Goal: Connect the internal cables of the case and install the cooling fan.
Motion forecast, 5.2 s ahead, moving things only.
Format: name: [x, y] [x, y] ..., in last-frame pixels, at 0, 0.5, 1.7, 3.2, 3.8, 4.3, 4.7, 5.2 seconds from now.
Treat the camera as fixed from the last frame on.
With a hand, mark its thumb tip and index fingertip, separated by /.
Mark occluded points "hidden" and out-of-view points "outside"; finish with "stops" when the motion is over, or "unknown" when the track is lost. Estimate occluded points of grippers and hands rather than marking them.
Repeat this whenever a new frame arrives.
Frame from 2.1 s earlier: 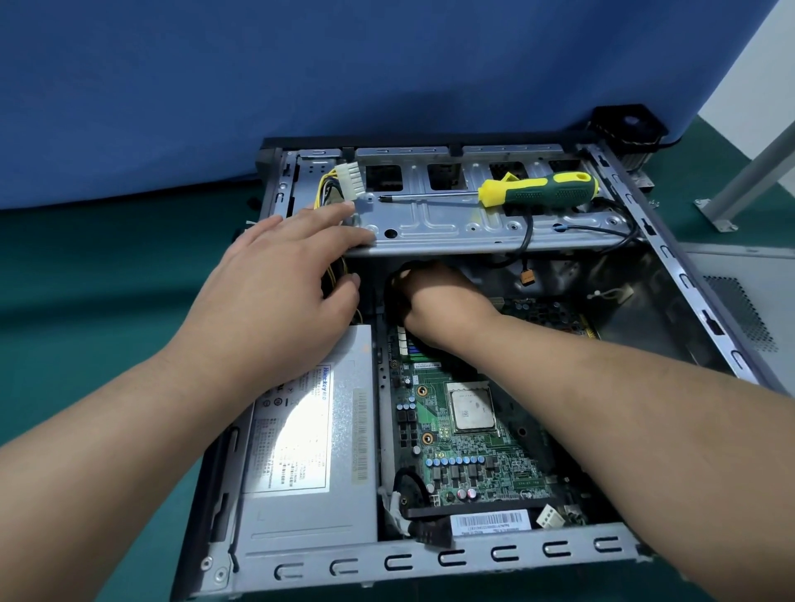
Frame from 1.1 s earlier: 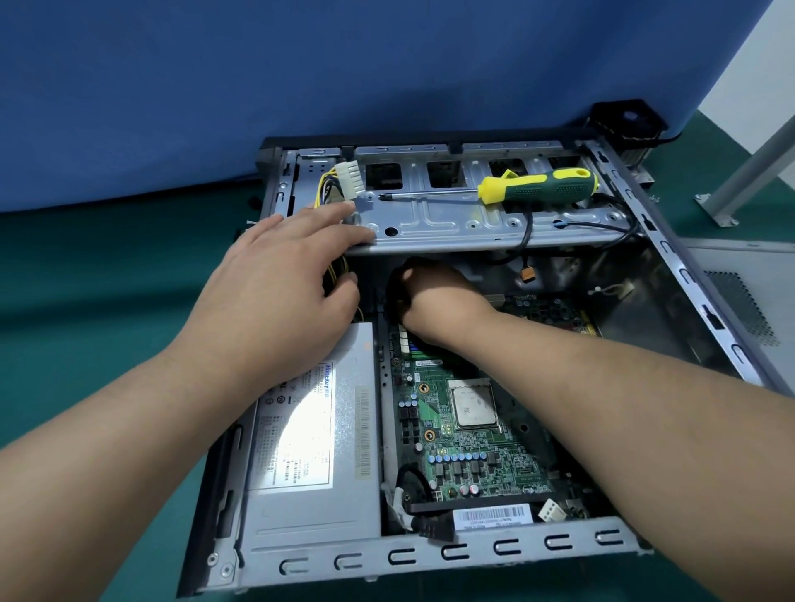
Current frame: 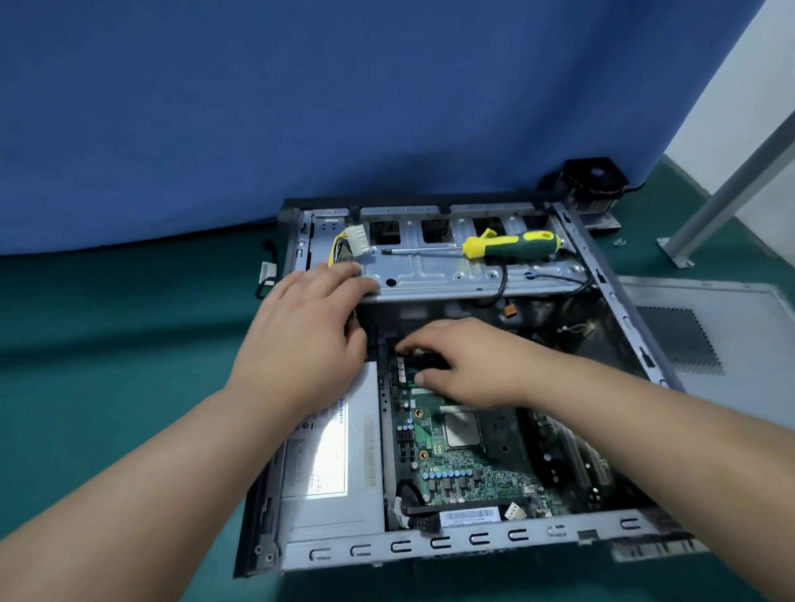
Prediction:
green and yellow screwdriver: [477, 247] [477, 246] [455, 267] [418, 324] [411, 319] stops
left hand: [350, 327]/[370, 285] [353, 321]/[373, 284] [371, 308]/[358, 313] [340, 313]/[346, 264] stops
right hand: [413, 370]/[400, 346] [480, 254]/[475, 235] [486, 247]/[509, 216] [428, 331]/[430, 299] [414, 316]/[419, 279] [402, 295]/[408, 280] [404, 294]/[410, 280] [375, 300]/[400, 287]

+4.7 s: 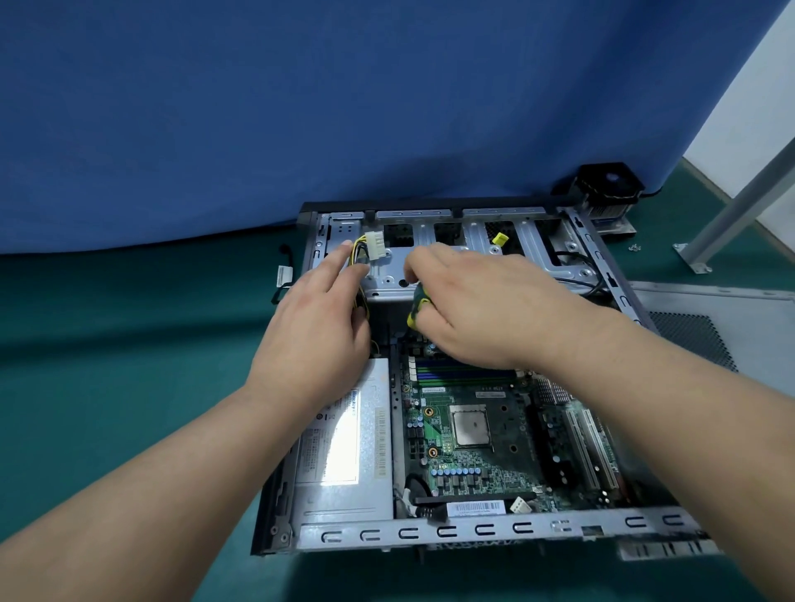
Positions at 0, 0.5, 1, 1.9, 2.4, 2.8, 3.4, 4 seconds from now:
green and yellow screwdriver: [414, 318] [418, 319] [424, 320] [423, 304] [436, 317] [431, 309] [425, 309] [424, 307]
left hand: [353, 311]/[361, 266] [354, 313]/[360, 268] [354, 314]/[362, 266] [352, 316]/[360, 266] [390, 352]/[377, 312] [397, 393]/[375, 346] stops
right hand: [415, 293]/[421, 280] [388, 298]/[412, 287] [414, 293]/[448, 281] [409, 303]/[426, 280] [445, 296]/[464, 285] [442, 300]/[442, 276] [418, 298]/[454, 281] [420, 295]/[442, 273]

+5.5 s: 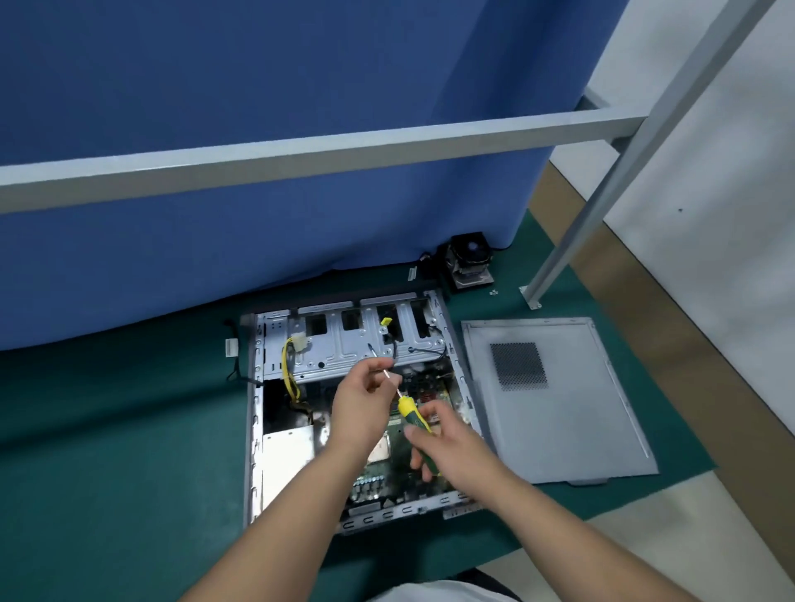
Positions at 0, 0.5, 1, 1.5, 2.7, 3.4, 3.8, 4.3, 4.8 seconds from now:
green and yellow screwdriver: [407, 407] [511, 395] [496, 410] [484, 410] stops
fan cable with small white connector: [388, 503] [388, 503] [388, 503] [388, 503] [399, 492] [396, 445] [401, 455] hidden hidden
left hand: [399, 372]/[399, 360] [369, 382]/[366, 350] [365, 391]/[366, 351] [329, 412]/[328, 369] [317, 419]/[321, 374] stops
right hand: [413, 426]/[415, 424] [504, 408]/[515, 417] [499, 430]/[502, 423] [442, 419]/[433, 415] [399, 483]/[397, 487] [397, 457]/[392, 444] [410, 456]/[404, 455] [433, 463]/[431, 470] [431, 462]/[432, 472]

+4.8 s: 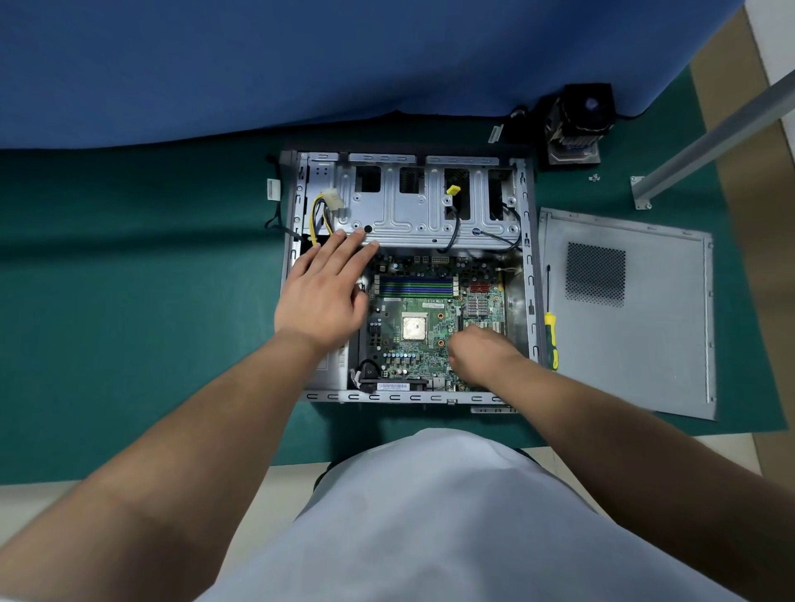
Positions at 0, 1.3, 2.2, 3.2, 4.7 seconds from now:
black cable with orange connector: [453, 236] [453, 236] [453, 237] [454, 238] [454, 264]
left hand: [357, 288]/[367, 241] [357, 289]/[367, 241] [358, 289]/[368, 241] [360, 288]/[370, 240] [481, 315]/[482, 311]
right hand: [469, 355]/[468, 364] [469, 361]/[462, 365] [515, 252]/[513, 240] [504, 215]/[512, 205] [489, 290]/[494, 292]

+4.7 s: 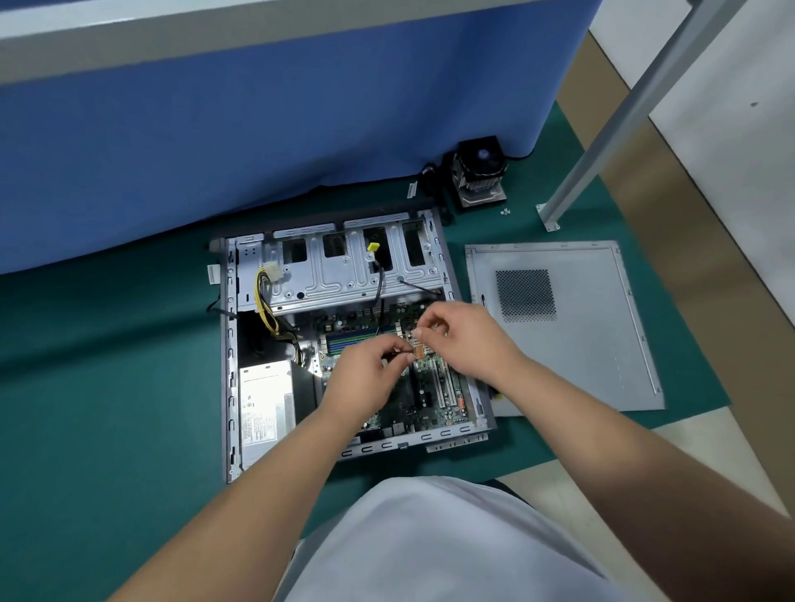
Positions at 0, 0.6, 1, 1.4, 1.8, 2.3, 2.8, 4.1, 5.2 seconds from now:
black cable with orange connector: [380, 313] [365, 356] [362, 360] [361, 365] stops
left hand: [412, 355]/[413, 351] [430, 398]/[435, 391] [447, 402]/[447, 396] [451, 404]/[454, 397] [456, 407]/[452, 398] [454, 403]/[454, 397] [456, 403]/[454, 396] [449, 397]/[453, 377] [436, 404]/[449, 390]
right hand: [414, 330]/[419, 331] [391, 295]/[379, 256] stops

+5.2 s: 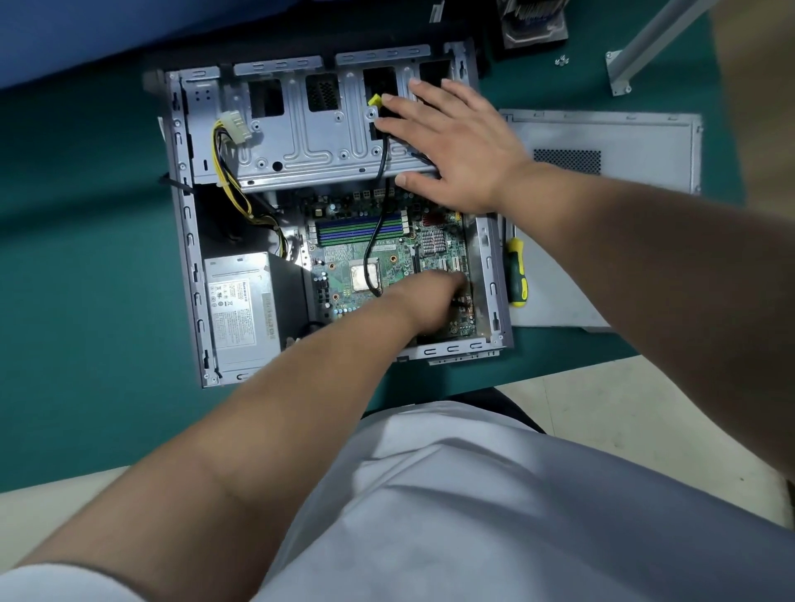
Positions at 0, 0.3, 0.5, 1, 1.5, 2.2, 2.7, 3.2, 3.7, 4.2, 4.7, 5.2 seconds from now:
left hand: [444, 310]/[460, 296] [457, 309]/[454, 305] [452, 309]/[455, 305] [466, 296]/[465, 268] [460, 309]/[466, 306] [462, 306]/[466, 303] [461, 308]/[464, 307] [454, 302]/[467, 298] [446, 321]/[463, 292] [432, 309]/[469, 298] [453, 316]/[470, 292] [340, 238]/[352, 220]

